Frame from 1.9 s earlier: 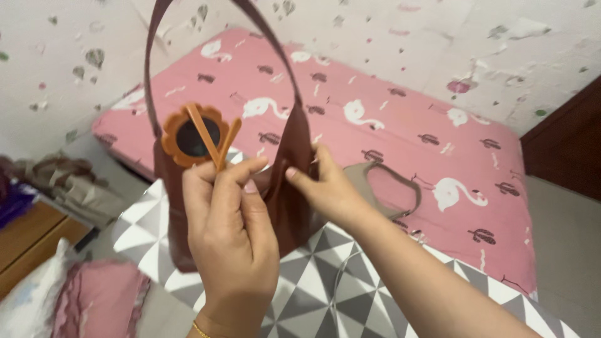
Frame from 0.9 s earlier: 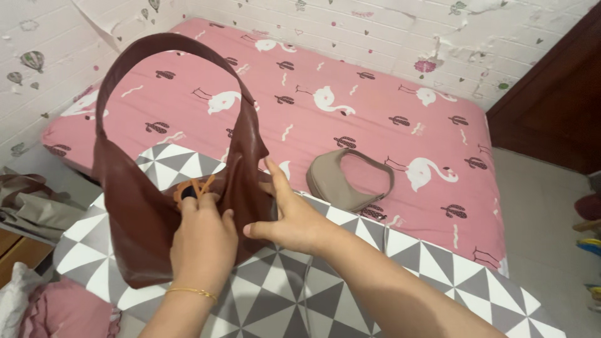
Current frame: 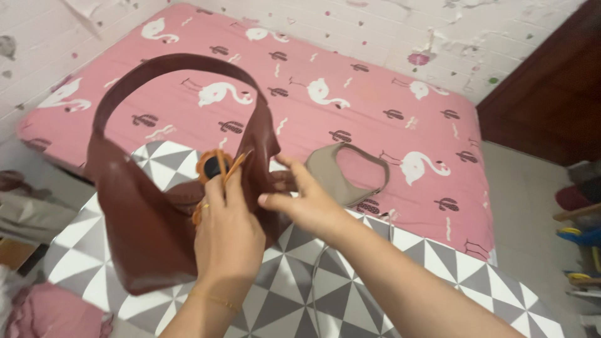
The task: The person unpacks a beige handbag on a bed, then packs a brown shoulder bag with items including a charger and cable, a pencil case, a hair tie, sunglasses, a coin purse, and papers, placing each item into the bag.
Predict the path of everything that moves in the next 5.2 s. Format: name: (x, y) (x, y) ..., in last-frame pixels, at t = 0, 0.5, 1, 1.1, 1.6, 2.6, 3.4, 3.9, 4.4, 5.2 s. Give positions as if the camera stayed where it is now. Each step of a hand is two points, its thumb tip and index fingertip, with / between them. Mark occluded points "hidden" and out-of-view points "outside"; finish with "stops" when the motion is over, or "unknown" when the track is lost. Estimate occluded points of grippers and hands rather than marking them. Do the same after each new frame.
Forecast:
brown leather shoulder bag: (183, 223) (171, 218) (181, 213) (181, 213) (181, 213) (181, 213) (152, 228) (151, 227) (163, 229) (152, 221)
orange flower-shaped sunglasses: (210, 186) (199, 185) (251, 181) (259, 184) (327, 238) (356, 301) hidden hidden (313, 308) (313, 308)
left hand: (247, 210)/(233, 169) (243, 203)/(230, 166) (283, 222)/(273, 186) (282, 222)/(276, 191) (261, 195)/(260, 185) (289, 228)/(287, 220) (65, 174)/(60, 140) (52, 191)/(31, 134) (55, 181)/(27, 139) outside
right hand: (262, 198)/(277, 156) (252, 177)/(267, 164) (276, 170)/(262, 190) (282, 175)/(274, 198) (330, 207)/(317, 226) (343, 275)/(352, 284) (159, 201)/(151, 187) (97, 218)/(73, 206) (195, 189)/(210, 187) (247, 116)/(239, 51)

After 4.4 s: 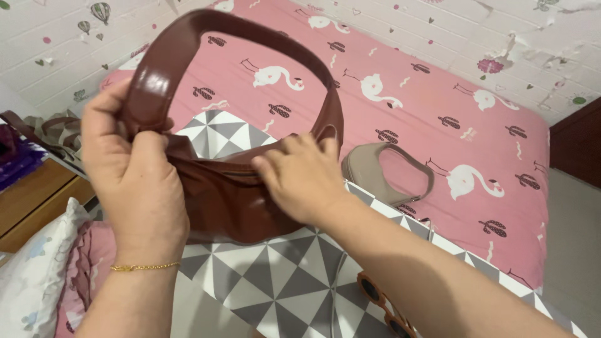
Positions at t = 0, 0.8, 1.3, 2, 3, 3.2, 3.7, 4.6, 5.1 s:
brown leather shoulder bag: (239, 192) (236, 182) (239, 175) (220, 185) (248, 194) (245, 198) stops
left hand: (153, 129)/(139, 85) (88, 139)/(59, 99) (101, 128)/(73, 107) (152, 130)/(108, 105) (165, 143)/(138, 133) (166, 141)/(138, 130) (177, 129)/(149, 115) (176, 128)/(169, 123) (154, 115)/(132, 104)
right hand: (261, 161)/(271, 163) (321, 99)/(328, 30) (339, 86)/(354, 41) (226, 150)/(225, 126) (213, 163)/(210, 167) (218, 169)/(215, 167) (218, 169)/(215, 175) (224, 173)/(222, 188) (241, 180)/(248, 185)

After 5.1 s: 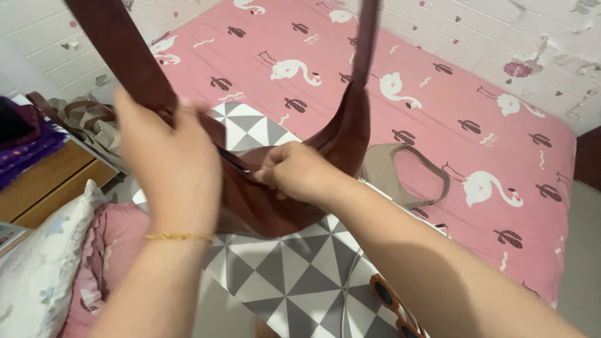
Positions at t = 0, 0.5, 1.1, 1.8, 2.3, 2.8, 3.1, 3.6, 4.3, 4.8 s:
brown leather shoulder bag: (272, 195) (259, 178) (261, 203) (248, 179) (216, 180) (231, 192) (236, 196) (245, 199) (243, 209) (268, 213)
pink cat-eye sunglasses: hidden hidden hidden (222, 157) (222, 157) (222, 157) (222, 157) (237, 158) (259, 144) (305, 150)
left hand: (182, 102)/(160, 90) (117, 97)/(76, 81) (155, 98)/(102, 45) (212, 177)/(192, 151) (191, 177)/(170, 162) (179, 166)/(170, 144) (196, 160)/(198, 160) (218, 179)/(216, 172) (234, 151)/(231, 139) (291, 164)/(280, 137)
right hand: (262, 173)/(268, 179) (381, 88)/(389, 83) (313, 176)/(322, 171) (307, 183)/(269, 95) (284, 91)/(255, 57) (320, 120)/(298, 105) (292, 118)/(279, 87) (291, 166)/(285, 140) (290, 166)/(285, 118) (340, 139)/(325, 125)

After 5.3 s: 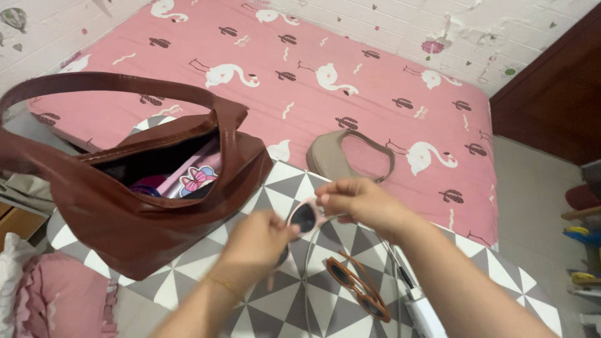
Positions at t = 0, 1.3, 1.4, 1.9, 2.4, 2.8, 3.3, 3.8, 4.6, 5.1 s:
brown leather shoulder bag: (160, 202) (133, 204) (137, 198) (158, 196) (152, 207) (154, 207) (124, 225) stops
pink cat-eye sunglasses: (293, 235) (295, 273) stops
pink translucent pencil case: (194, 177) (194, 177) (194, 177) (194, 177) (172, 178) (173, 144) (197, 104) (231, 104) (233, 136) (253, 178)
left hand: (301, 228)/(288, 238) (162, 240)/(140, 243) (187, 239)/(164, 213) (186, 242)/(140, 233) (159, 179)/(144, 158) (146, 154)/(137, 157) (155, 144)/(107, 120) (89, 252)/(95, 250) (73, 280)/(66, 272) (175, 210)/(142, 184)
right hand: (322, 197)/(314, 196) (206, 193)/(202, 187) (203, 191)/(190, 180) (221, 173)/(212, 162) (173, 165)/(169, 156) (187, 146)/(188, 107) (238, 79)/(244, 58) (288, 88)/(282, 80) (290, 115)/(285, 108) (314, 167)/(298, 154)

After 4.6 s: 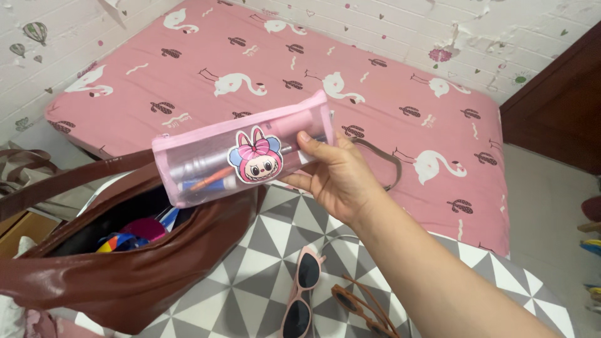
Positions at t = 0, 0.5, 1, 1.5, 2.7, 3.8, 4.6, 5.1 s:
brown leather shoulder bag: (131, 258) (131, 258) (131, 258) (131, 258) (131, 258) (156, 247) (153, 247) (153, 251)
pink translucent pencil case: (246, 155) (268, 198) (336, 221) (379, 233) (376, 250) (333, 256) stops
round magenta compact: (143, 230) (143, 230) (143, 230) (143, 230) (143, 230) (143, 230) (157, 231) (163, 232)
left hand: (83, 294)/(76, 286) (188, 230)/(156, 203) (294, 220)/(284, 203) (337, 209)/(329, 194) (320, 217)/(316, 211) (124, 251)/(126, 252) (177, 229)/(180, 218) (173, 259)/(144, 221)
right hand: (303, 134)/(297, 126) (326, 186)/(310, 171) (372, 224)/(362, 208) (401, 242)/(410, 230) (398, 270)/(404, 259) (215, 262)/(179, 228) (225, 249)/(214, 244) (219, 256)/(213, 245)

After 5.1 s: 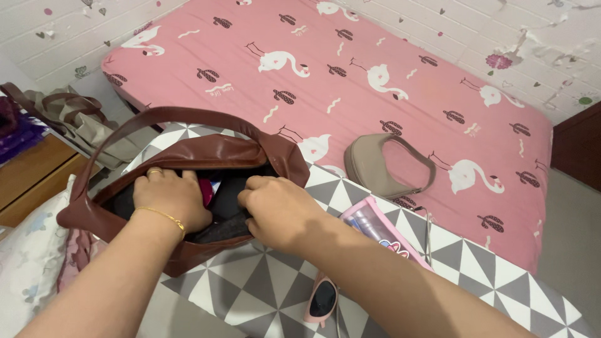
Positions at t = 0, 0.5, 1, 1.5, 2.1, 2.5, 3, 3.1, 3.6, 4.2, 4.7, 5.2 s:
pink cat-eye sunglasses: (323, 294) (323, 294) (323, 294) (323, 294) (323, 294) (323, 294) (323, 294) (323, 294) (323, 294) (337, 267) (324, 267) (281, 259)
round magenta compact: (202, 190) (213, 179) (240, 175) (267, 173) (275, 139) (292, 93) (303, 90) (315, 105) (353, 194) (331, 205) (323, 215) (334, 233)
left hand: (206, 217)/(183, 176) (228, 205)/(188, 171) (250, 186)/(233, 147) (251, 158)/(253, 157) (240, 126)/(260, 127) (287, 100)/(270, 71) (284, 67)/(292, 65) (293, 82)/(303, 86) (343, 171)/(335, 168) (341, 260)/(325, 259) (324, 266)/(316, 264) (277, 248)/(271, 249)
right hand: (253, 222)/(249, 210) (239, 200)/(243, 197) (261, 172)/(250, 164) (288, 145)/(273, 148) (293, 132)/(283, 119) (305, 108)/(309, 80) (314, 93)/(308, 91) (320, 106)/(315, 106) (357, 194)/(352, 182) (338, 208)/(338, 190) (329, 215)/(327, 197) (344, 224)/(344, 211)

